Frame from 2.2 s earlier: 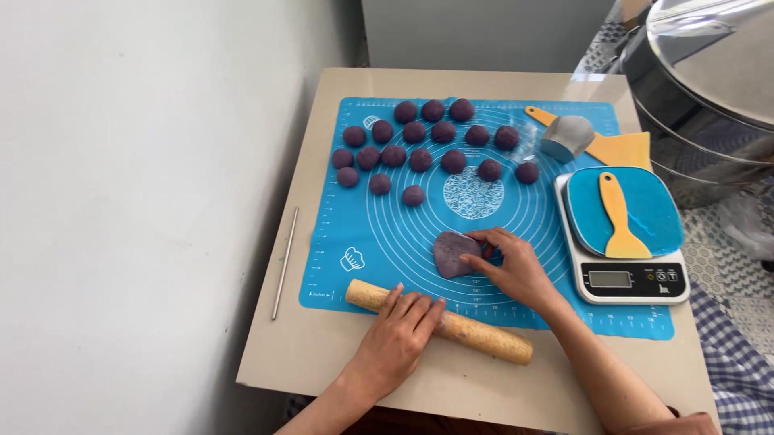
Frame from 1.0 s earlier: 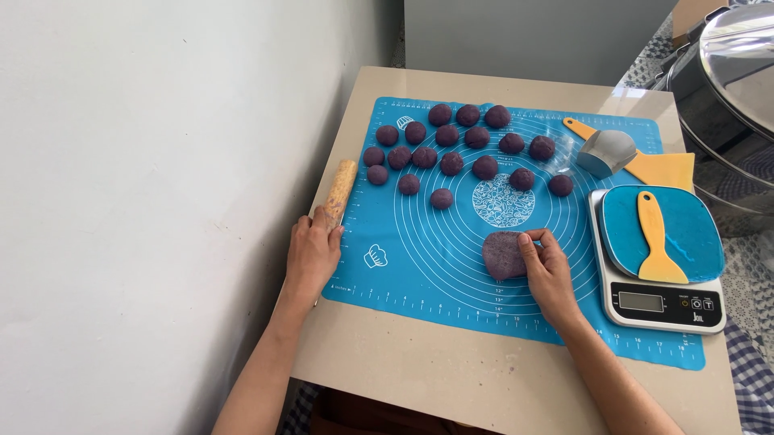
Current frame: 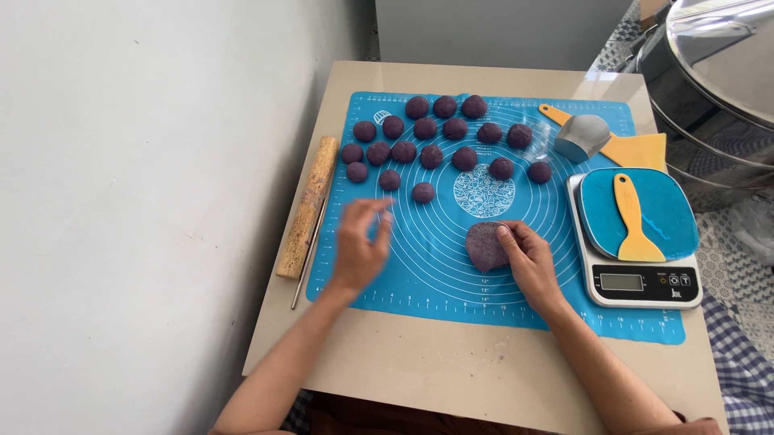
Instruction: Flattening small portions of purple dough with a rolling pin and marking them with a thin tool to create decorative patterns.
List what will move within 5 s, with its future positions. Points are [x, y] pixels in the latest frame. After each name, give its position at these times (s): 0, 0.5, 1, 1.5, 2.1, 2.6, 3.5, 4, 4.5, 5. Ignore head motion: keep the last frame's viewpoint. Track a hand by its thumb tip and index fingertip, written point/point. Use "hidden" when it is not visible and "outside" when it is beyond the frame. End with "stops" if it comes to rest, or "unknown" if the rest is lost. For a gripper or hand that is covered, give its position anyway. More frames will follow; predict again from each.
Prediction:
flattened purple dough piece: [487, 245] [479, 254] [462, 251] [462, 254] [457, 255] [458, 257] [456, 269] [443, 273] [454, 266] [450, 273]
left hand: [387, 214]/[393, 202] [471, 261]/[471, 248] [455, 244]/[456, 249] [463, 251]/[459, 249] [463, 254]/[457, 252] [461, 251]/[461, 251] [467, 260]/[454, 264] [438, 221]/[433, 266] [458, 227]/[453, 246] [447, 219]/[445, 262]
right hand: [502, 228]/[489, 225] [470, 268]/[480, 233] [459, 261]/[464, 252] [466, 264]/[470, 258] [462, 260]/[463, 254] [463, 255]/[463, 248] [446, 276]/[455, 274] [430, 289]/[436, 279] [439, 274]/[442, 270] [440, 283]/[448, 282]

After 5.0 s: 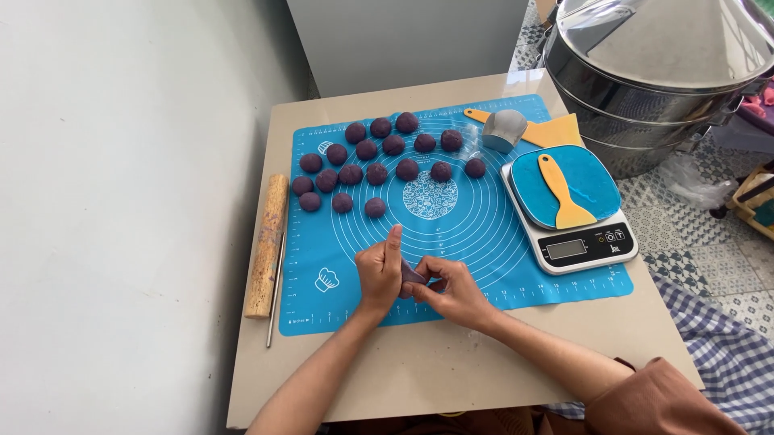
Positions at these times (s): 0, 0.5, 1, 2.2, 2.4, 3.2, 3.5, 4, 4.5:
flattened purple dough piece: [410, 277] [413, 253] [418, 257] [420, 257] [422, 262] [424, 258] [425, 255] [408, 255] [414, 254]
left hand: [396, 227]/[404, 267] [421, 250]/[415, 249] [422, 252]/[418, 249] [418, 250]/[410, 260] [421, 256]/[417, 257] [425, 263]/[417, 259] [420, 254]/[418, 252] [403, 243]/[407, 238] [407, 243]/[408, 240]
right hand: [402, 288]/[410, 285] [415, 261]/[420, 259] [415, 259]/[423, 256] [413, 264]/[430, 263] [419, 265]/[435, 264] [418, 261]/[427, 247] [421, 258]/[436, 260] [436, 266]/[413, 238] [425, 250]/[431, 262]

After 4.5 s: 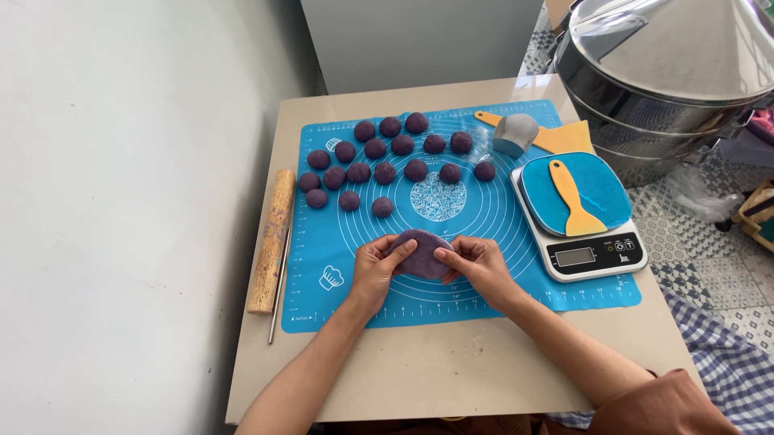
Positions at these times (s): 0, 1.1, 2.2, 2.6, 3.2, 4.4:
flattened purple dough piece: [422, 254] [430, 277] [434, 282] [426, 270] [426, 289] [432, 280]
left hand: [415, 242]/[416, 239] [428, 254]/[423, 262] [437, 267]/[422, 295] [431, 258]/[420, 271] [436, 258]/[413, 288] [439, 282]/[418, 293]
right hand: [434, 250]/[439, 263] [414, 279]/[430, 279] [435, 241]/[444, 282] [417, 277]/[434, 290] [425, 265]/[438, 300] [416, 291]/[432, 285]

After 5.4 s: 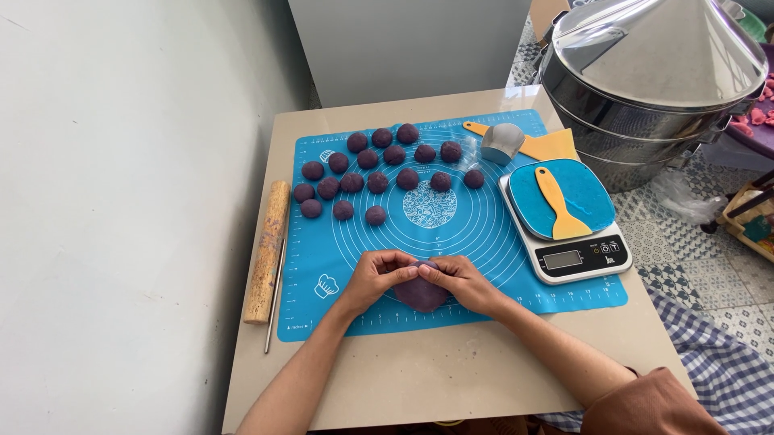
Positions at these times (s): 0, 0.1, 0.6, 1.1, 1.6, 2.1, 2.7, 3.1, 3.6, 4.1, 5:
flattened purple dough piece: [421, 288] [421, 287] [420, 278] [423, 276] [423, 263] [407, 261] [422, 281] [414, 271] [421, 283] stops
left hand: [422, 268]/[423, 267] [421, 266]/[421, 265] [421, 264]/[421, 263] [424, 270]/[421, 270] [424, 271]/[416, 270] [409, 253]/[395, 256] [426, 272]/[419, 276] [421, 266]/[406, 273] [423, 255]/[409, 289] [433, 284]/[419, 292] [423, 263]/[425, 266]
right hand: [415, 262]/[428, 293] [415, 263]/[426, 293] [420, 258]/[422, 273] [416, 268]/[428, 271] [417, 274]/[428, 270] [421, 260]/[420, 271] [423, 256]/[428, 278] [414, 265]/[420, 280] [419, 247]/[435, 284] [417, 258]/[434, 291] [406, 286]/[428, 299]

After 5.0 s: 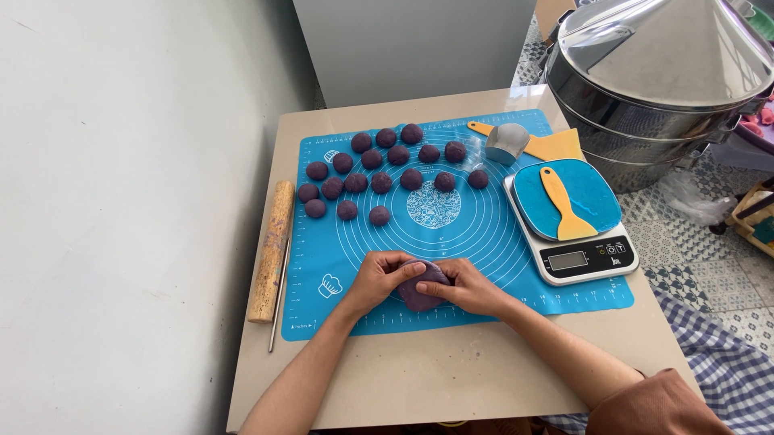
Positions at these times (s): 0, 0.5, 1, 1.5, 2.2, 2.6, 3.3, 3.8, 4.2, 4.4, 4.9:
flattened purple dough piece: [423, 285] [426, 275] [437, 269] [437, 258] [429, 273] [428, 271] [431, 275] [430, 285] [432, 276] [434, 262] [426, 284]
left hand: [427, 263]/[429, 266] [423, 257]/[427, 263] [424, 263]/[422, 282] [428, 271]/[424, 282] [429, 275]/[423, 277] [433, 280]/[430, 280] [440, 291]/[425, 292] [444, 302]/[430, 300] [442, 292]/[431, 292] [434, 272]/[427, 271] [429, 265]/[421, 280]
right hand: [409, 286]/[432, 299] [425, 254]/[434, 290] [443, 238]/[450, 277] [434, 247]/[448, 277] [428, 258]/[442, 277] [432, 248]/[443, 267] [426, 263]/[432, 266] [414, 289]/[423, 279] [429, 253]/[438, 259] [437, 246]/[445, 252] [411, 280]/[432, 296]

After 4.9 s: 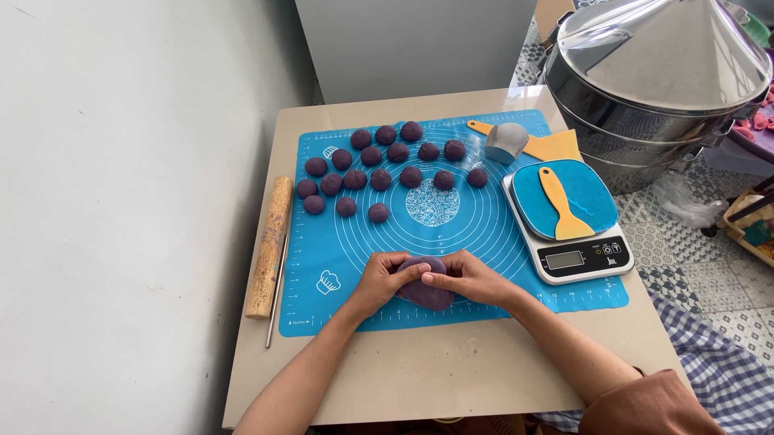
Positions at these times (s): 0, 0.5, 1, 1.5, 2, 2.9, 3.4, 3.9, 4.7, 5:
flattened purple dough piece: [426, 282] [426, 274] [414, 277] [418, 267] stops
thin metal rod: [278, 284] [278, 284] [278, 284] [276, 277] [282, 281] [413, 274] [411, 265] [414, 261] [412, 244] [414, 245]
left hand: [430, 262]/[421, 277] [426, 265]/[410, 282] [338, 237]/[335, 247] [272, 322]/[266, 326] [280, 337]/[277, 347] [397, 277]/[391, 279] [378, 274]/[387, 270] [387, 272]/[394, 267] [383, 256]/[391, 240] [377, 258]/[393, 249]
right hand: [412, 277]/[432, 294] [429, 249]/[431, 260] [402, 298]/[394, 260] [401, 311]/[388, 263] [406, 315]/[385, 279] [439, 273]/[433, 271] [442, 268]/[434, 269] [441, 264]/[436, 268] [447, 254]/[430, 240] [454, 256]/[430, 238]

